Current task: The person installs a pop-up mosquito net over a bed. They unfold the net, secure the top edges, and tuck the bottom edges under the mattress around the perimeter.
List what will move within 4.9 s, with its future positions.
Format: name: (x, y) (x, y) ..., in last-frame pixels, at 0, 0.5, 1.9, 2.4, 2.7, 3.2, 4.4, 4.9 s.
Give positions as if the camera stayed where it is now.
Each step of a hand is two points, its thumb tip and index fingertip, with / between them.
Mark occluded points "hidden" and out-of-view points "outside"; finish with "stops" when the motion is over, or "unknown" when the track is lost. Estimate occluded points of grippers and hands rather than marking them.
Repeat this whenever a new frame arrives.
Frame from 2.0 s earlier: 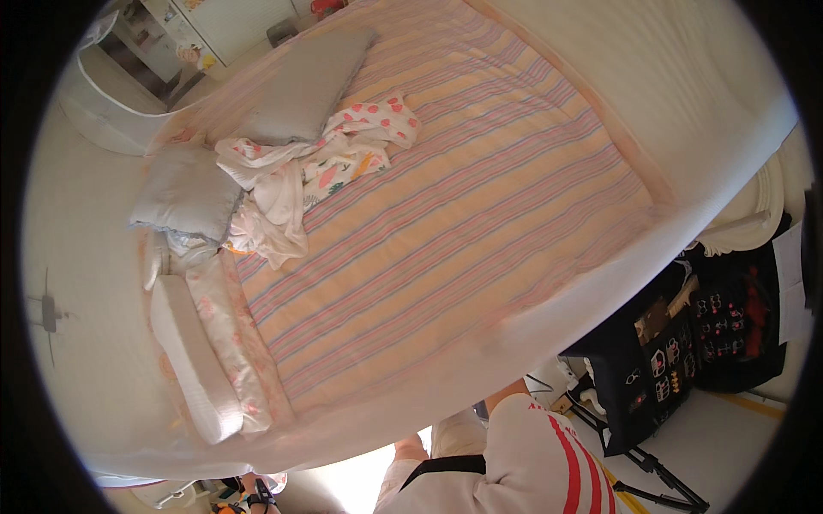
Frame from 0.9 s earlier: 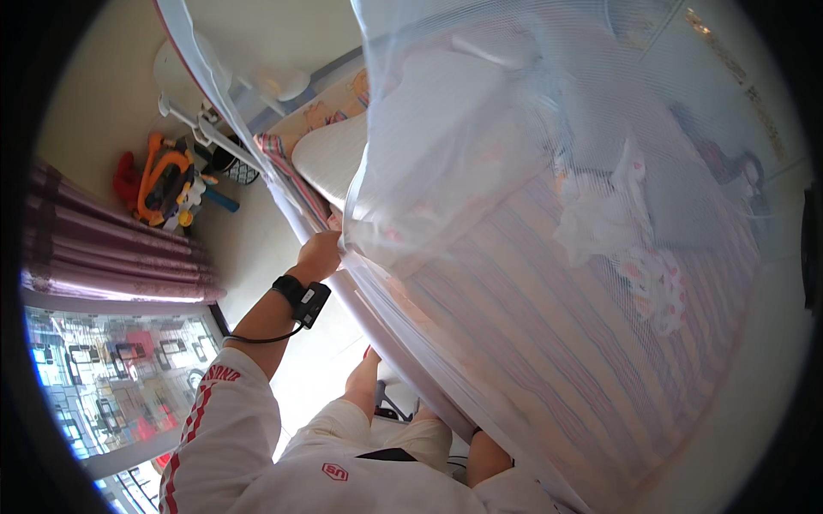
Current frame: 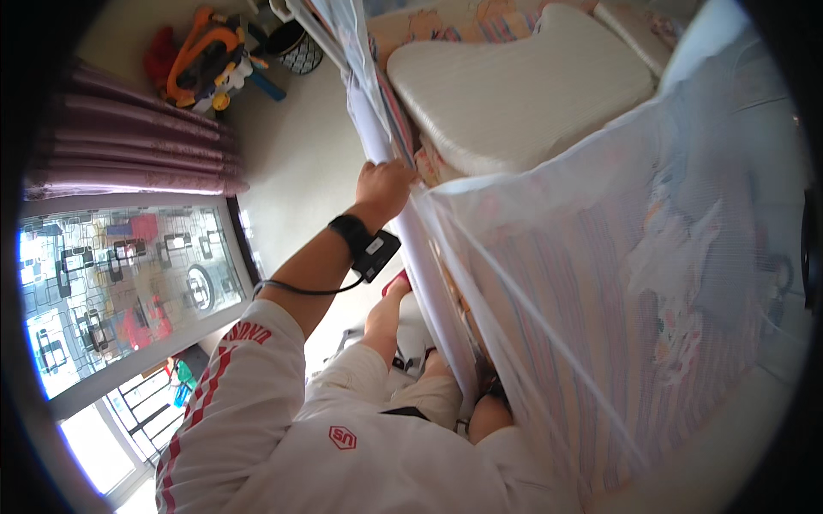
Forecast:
white pop-up mosquito net: (579, 276) (590, 298) (599, 326) (603, 324) (605, 316) (578, 298) (569, 217) (583, 190)
left hand: (403, 182)/(412, 184) (438, 165)/(453, 158) (472, 230)/(480, 231) (476, 230)/(482, 233) (470, 247)/(478, 249) (421, 208)/(429, 201) (410, 196)/(407, 189) (429, 207)/(428, 200)
right hand: (476, 354)/(484, 348) (478, 362)/(488, 355) (500, 373)/(502, 376) (487, 353)/(493, 352) (464, 296)/(465, 299) (467, 297)/(470, 297) (414, 192)/(410, 191) (416, 185)/(414, 195)

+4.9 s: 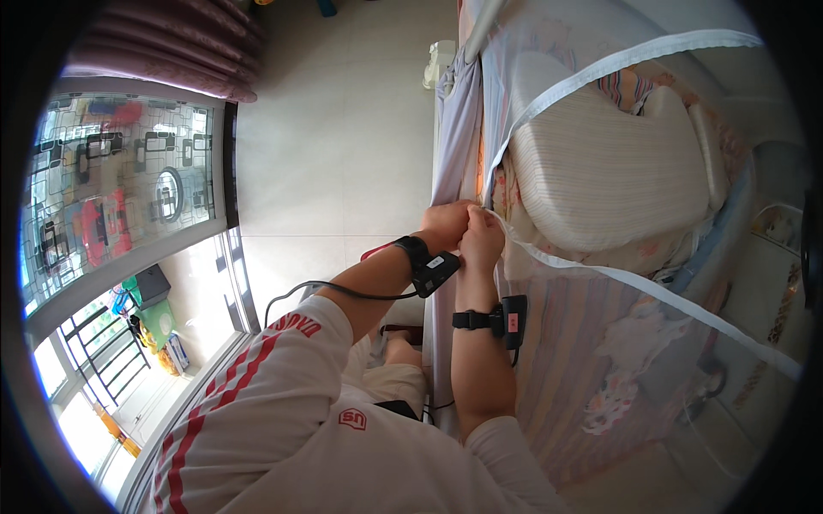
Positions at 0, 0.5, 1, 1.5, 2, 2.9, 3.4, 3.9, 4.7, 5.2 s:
white pop-up mosquito net: (617, 289) (623, 287) (626, 289) (629, 315) (597, 316) (570, 341) (594, 301) (599, 272) (628, 199) (649, 162)
cream curved nursing pillow: (607, 173) (607, 173) (607, 173) (607, 173) (603, 172) (601, 221) (619, 217) stops
left hand: (475, 229)/(473, 220) (478, 220)/(477, 214) (481, 221)/(478, 214) (472, 224)/(470, 219) (476, 229)/(472, 225) (463, 239)/(463, 232) (484, 210)/(472, 214) (474, 195)/(467, 204) (479, 182)/(468, 187) (457, 201)/(449, 210)
right hand: (474, 206)/(465, 212) (477, 208)/(472, 215) (473, 212)/(474, 219) (533, 196)/(529, 196) (588, 216)/(577, 217) (548, 284)/(543, 274) (486, 348)/(481, 329) (483, 374)/(480, 355) (469, 260)/(456, 255) (451, 200)/(457, 191)

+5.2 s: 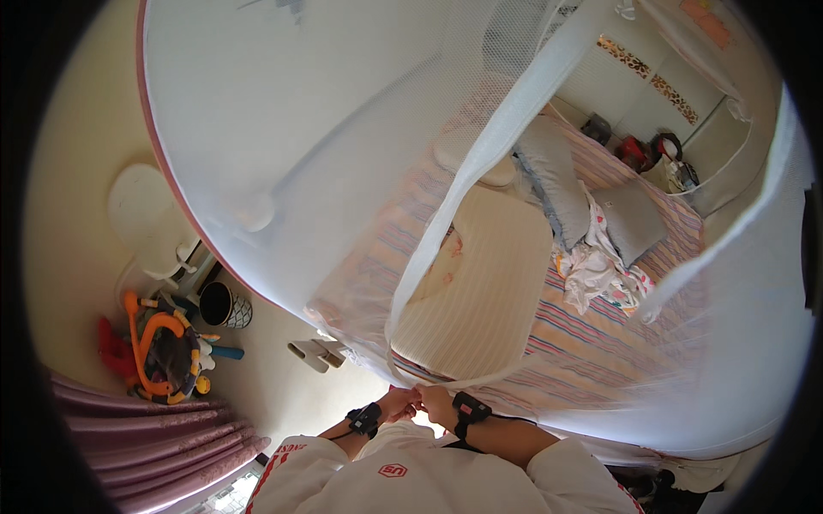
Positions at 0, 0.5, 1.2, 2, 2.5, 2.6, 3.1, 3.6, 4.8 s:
white pop-up mosquito net: (463, 206) (508, 216) (535, 220) (595, 132) (514, 205) (484, 254) stops
grey fabric bed guard rail: (566, 439) (566, 439) (566, 439) (566, 439) (566, 439) (566, 439) (440, 404) (432, 407) (451, 426)
left hand: (419, 397)/(422, 403) (420, 392)/(417, 384) (415, 396)/(413, 396) (424, 386)/(413, 384) (392, 376)/(393, 371) (369, 372)/(372, 368) (387, 375)/(388, 372) (376, 383)/(377, 381) (354, 358)/(360, 357)
right hand: (417, 400)/(414, 394) (409, 389)/(407, 399) (413, 379)/(410, 381) unknown

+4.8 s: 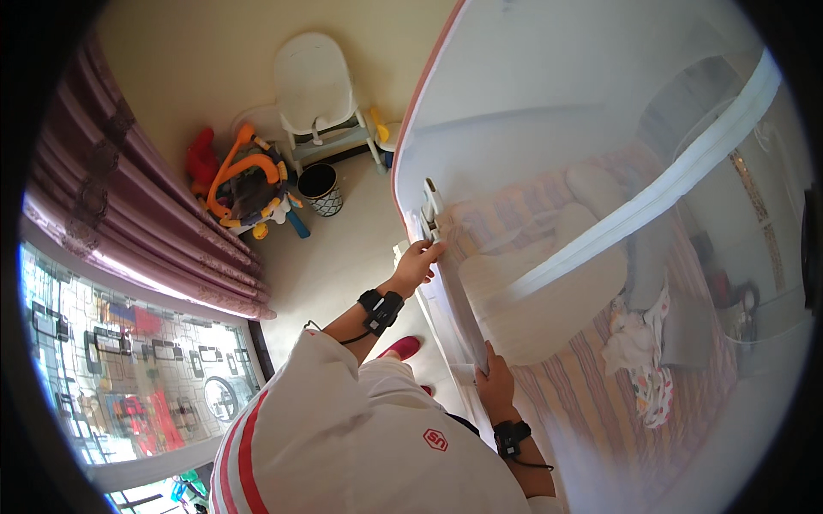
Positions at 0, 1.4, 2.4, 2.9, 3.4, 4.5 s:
grey fabric bed guard rail: (473, 347) (641, 493) outside outside outside outside
left hand: (442, 241)/(439, 253) (411, 203)/(427, 209) (512, 409)/(512, 411) (505, 392)/(502, 393) (477, 363)/(481, 345) (508, 359)/(496, 347)
right hand: (478, 370)/(489, 342) (484, 474)/(507, 469) outside outside outside outside

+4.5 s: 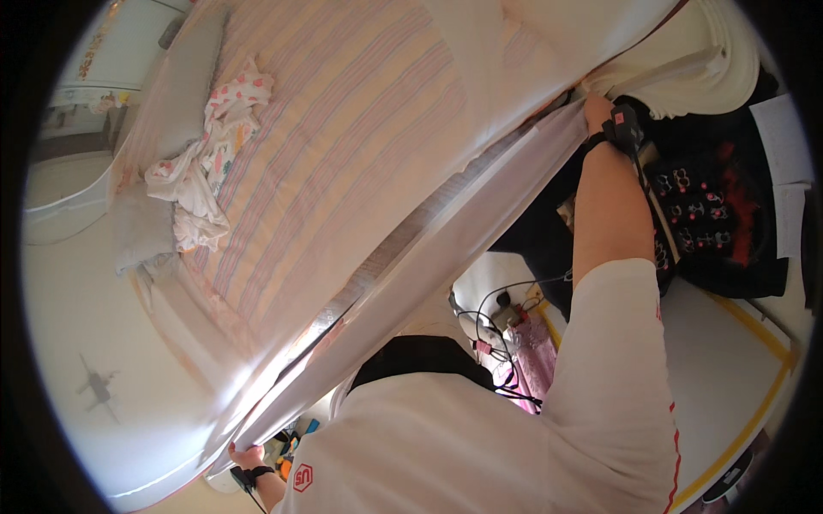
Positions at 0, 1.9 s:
grey fabric bed guard rail: (424, 270) (424, 301)
left hand: (228, 441)/(233, 433) (245, 435)/(231, 443)
right hand: (583, 97)/(590, 98) (706, 40)/(683, 34)

